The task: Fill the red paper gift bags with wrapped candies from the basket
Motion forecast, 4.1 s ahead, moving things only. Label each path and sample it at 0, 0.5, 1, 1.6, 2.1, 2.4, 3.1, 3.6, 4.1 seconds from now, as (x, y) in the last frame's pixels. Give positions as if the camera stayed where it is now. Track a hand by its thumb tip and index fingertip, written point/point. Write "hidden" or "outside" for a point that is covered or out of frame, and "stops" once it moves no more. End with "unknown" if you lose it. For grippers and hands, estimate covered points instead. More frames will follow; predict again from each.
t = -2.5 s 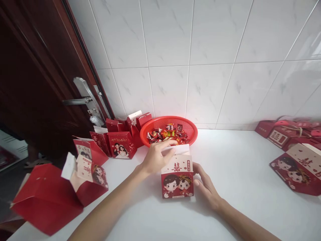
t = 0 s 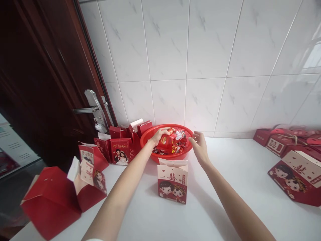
red candy packet with white cartoon figure: (180, 135) (184, 133) (181, 137) (175, 140) (183, 133) (184, 132) (184, 131) (188, 131) (183, 133)
left hand: (169, 133)/(174, 132) (169, 129)/(169, 130) (170, 127)/(169, 131) (175, 129)/(171, 133) (170, 133)/(171, 130) (171, 135)/(172, 129) (179, 139)/(177, 140) (173, 131)/(175, 133) (177, 136)/(176, 130)
right hand: (189, 137)/(192, 133) (181, 133)/(186, 130) (178, 136)/(182, 130) (174, 141)/(173, 136) (183, 135)/(183, 131) (184, 134)/(187, 130) (181, 131)/(183, 130) (186, 130)/(187, 130) (179, 131)/(181, 131)

